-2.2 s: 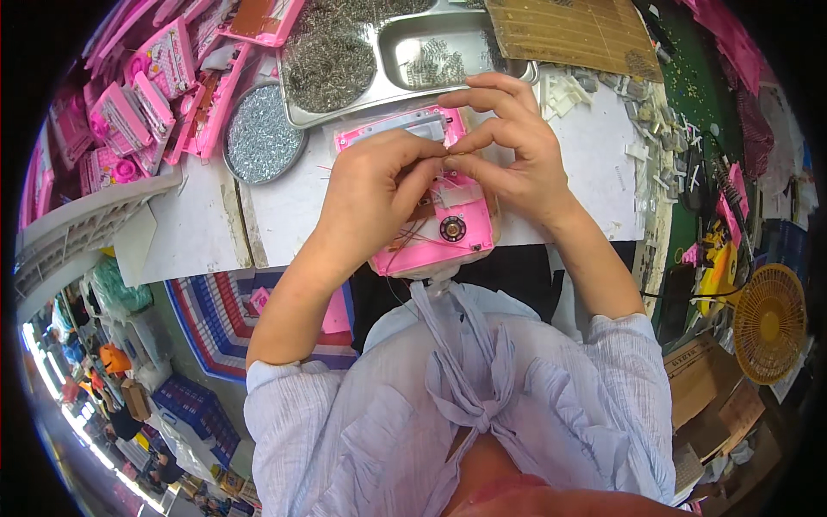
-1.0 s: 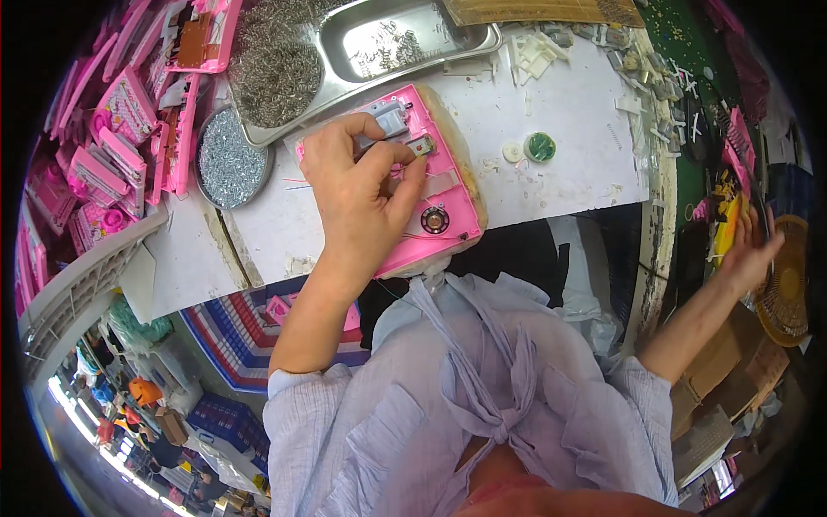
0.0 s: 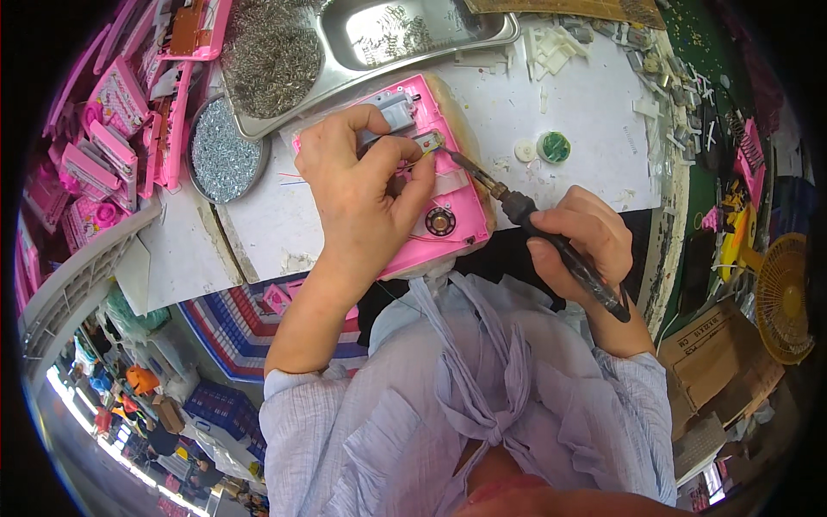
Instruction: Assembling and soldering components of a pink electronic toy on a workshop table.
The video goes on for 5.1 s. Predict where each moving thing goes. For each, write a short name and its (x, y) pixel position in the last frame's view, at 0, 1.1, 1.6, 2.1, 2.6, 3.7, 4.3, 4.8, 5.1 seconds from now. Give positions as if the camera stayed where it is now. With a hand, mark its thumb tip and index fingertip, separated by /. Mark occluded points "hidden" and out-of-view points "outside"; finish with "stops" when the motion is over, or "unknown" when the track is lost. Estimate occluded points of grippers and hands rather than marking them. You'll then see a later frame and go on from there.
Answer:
black soldering iron: (536, 225) (544, 231) (535, 228) (548, 225) (552, 219) (547, 205) (533, 203) (525, 211) (542, 204)
left hand: (423, 161)/(412, 156) (420, 164)/(412, 155) (421, 165)/(413, 156) (420, 163)/(411, 155) (421, 163)/(410, 158) (409, 151)/(412, 137) (421, 150)/(415, 149) (419, 152)/(419, 147) (422, 155)/(416, 157)
right hand: (525, 237)/(539, 212) (529, 240)/(543, 219) (521, 235)/(533, 215) (534, 232)/(548, 210) (539, 231)/(554, 210) (532, 216)/(546, 192) (521, 216)/(529, 196) (516, 219)/(517, 210) (530, 216)/(538, 202)

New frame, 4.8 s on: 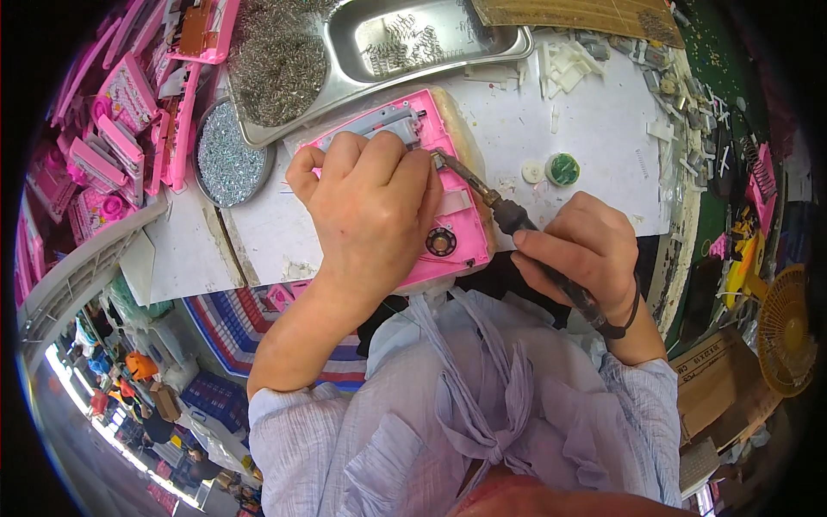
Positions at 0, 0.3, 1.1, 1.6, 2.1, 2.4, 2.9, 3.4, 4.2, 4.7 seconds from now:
black soldering iron: (527, 237) (545, 231) (564, 230) (549, 190) (387, 116) (387, 112) (513, 136) (506, 230) (487, 226) (499, 229)
left hand: (423, 168)/(423, 165) (426, 172)/(419, 175) (414, 177)/(406, 156) (351, 170)/(345, 157) (365, 169)/(369, 156) (364, 167)/(372, 158) (378, 169)/(370, 170) (375, 173)/(369, 173) stops
right hand: (518, 243)/(518, 236) (532, 241)/(539, 230) (551, 237)/(562, 223) (523, 218)/(531, 168) (373, 155)/(329, 87) (373, 151)/(328, 85) (473, 172)/(468, 116) (495, 236)/(497, 215) (480, 229)/(468, 224) (495, 236)/(481, 227)

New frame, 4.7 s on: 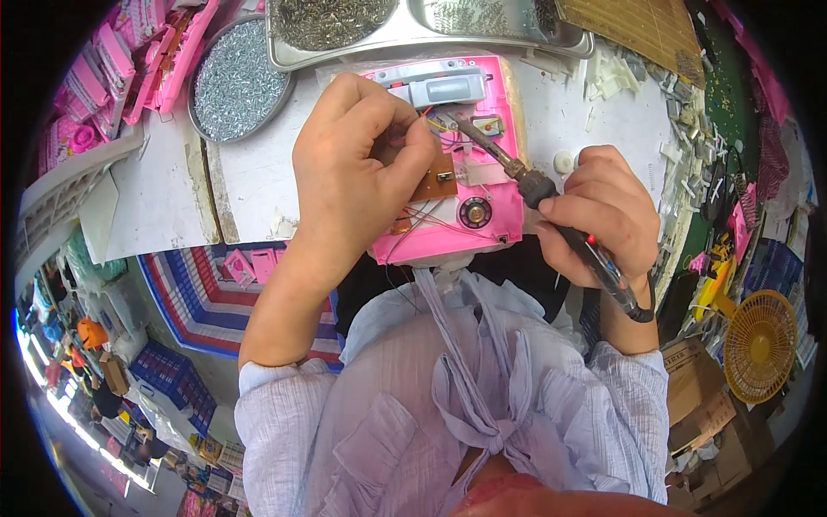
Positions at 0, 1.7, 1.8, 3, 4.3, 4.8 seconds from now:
black soldering iron: (550, 207) (568, 200) (573, 200) (623, 209) (597, 222) (621, 232)
left hand: (418, 123)/(409, 127) (415, 120)/(407, 123) (415, 121)/(406, 124) (457, 176)/(469, 165) (442, 197)/(463, 184) (442, 201)/(466, 188)
right hand: (536, 214)/(543, 200) (548, 206)/(567, 190) (555, 205)/(576, 190) (606, 216)/(633, 196) (574, 224)/(568, 205) (621, 247)/(620, 214)

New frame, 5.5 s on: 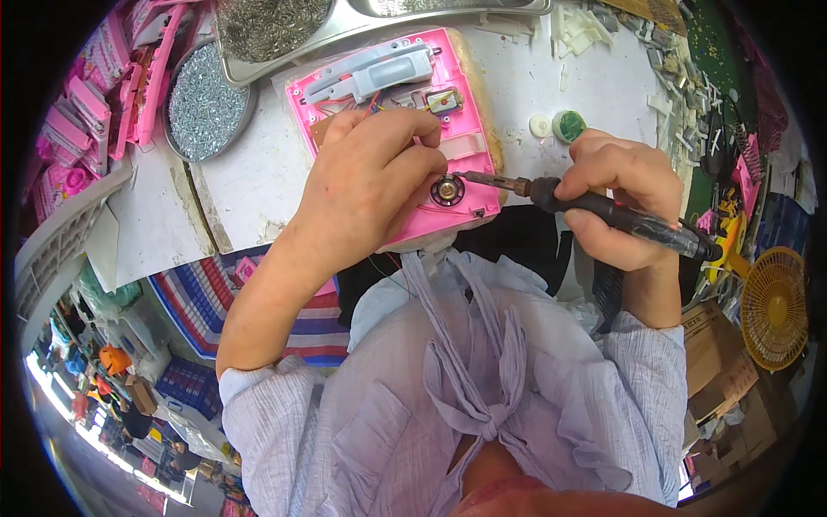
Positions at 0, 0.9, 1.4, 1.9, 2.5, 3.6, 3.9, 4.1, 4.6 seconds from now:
black soldering iron: (584, 207) (574, 215) (599, 230) (617, 223) (692, 214) (752, 189) stops
left hand: (426, 182)/(438, 163) (428, 182)/(439, 165) (426, 180)/(436, 167) (421, 180)/(433, 161) (395, 193)/(417, 167) (385, 196)/(407, 174) (391, 197)/(403, 180) (400, 193)/(416, 169) (412, 186)/(424, 162)
right hand: (572, 218)/(570, 188) (551, 220)/(551, 195) (586, 234)/(592, 206) (601, 228)/(610, 199) (697, 224)/(700, 193) (731, 215)/(726, 191) (460, 204)/(478, 191) (449, 199)/(466, 192) (451, 199)/(460, 189)

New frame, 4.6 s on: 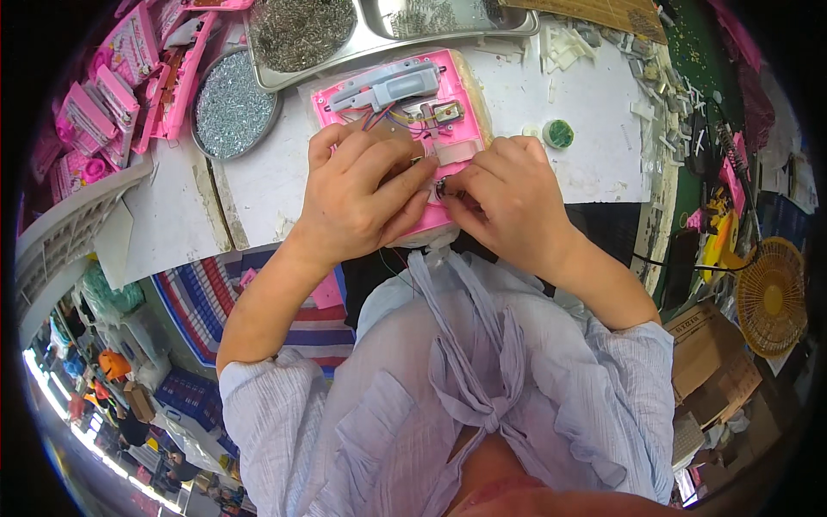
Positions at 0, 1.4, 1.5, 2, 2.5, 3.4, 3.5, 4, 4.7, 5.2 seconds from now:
pink plastic back cover: hidden hidden hidden hidden hidden hidden hidden hidden (347, 63) (415, 141)
left hand: (419, 188)/(429, 166) (425, 147)/(436, 116) (424, 140)/(435, 114) (426, 115)/(437, 95) (424, 109)/(429, 78) (422, 114)/(424, 77) (420, 115)/(427, 74) (420, 100)/(436, 65) (292, 106)/(312, 64) (400, 182)/(344, 113)
right hand: (453, 200)/(461, 191) (453, 150)/(460, 143) (461, 150)/(468, 142) unknown

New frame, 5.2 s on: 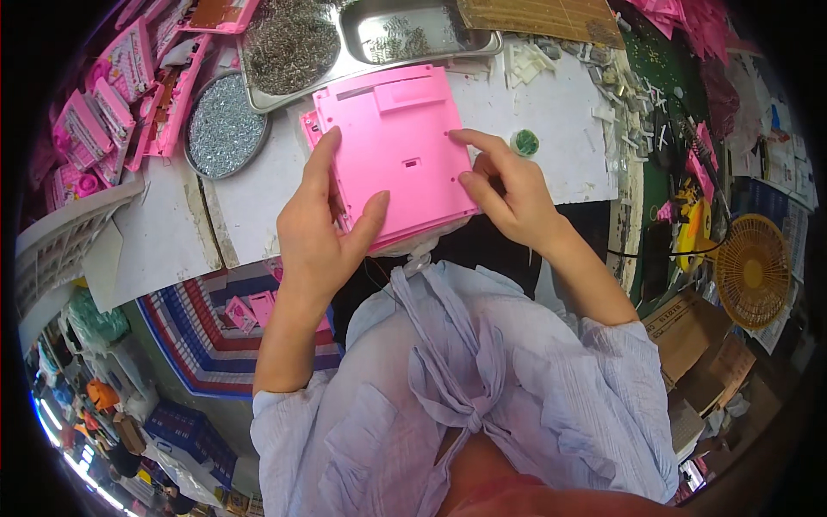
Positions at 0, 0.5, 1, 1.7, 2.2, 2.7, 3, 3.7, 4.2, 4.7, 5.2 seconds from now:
left hand: (383, 194)/(331, 131) (372, 210)/(313, 160) (367, 217)/(320, 160) (371, 246)/(338, 162) (230, 150)/(225, 153) (218, 140)/(215, 142) (210, 135)/(207, 136) (310, 145)/(307, 150) (322, 127)/(305, 131) (420, 148)/(422, 136) (226, 140)/(220, 139)
right hand: (463, 180)/(455, 133) (449, 184)/(427, 137) (462, 191)/(427, 139) (470, 196)/(435, 143) (236, 116)/(236, 109) (275, 51)/(276, 48) (429, 50)/(436, 57) (420, 81)/(420, 75) (418, 84)/(418, 76) (468, 85)/(457, 63) (378, 66)/(371, 57)

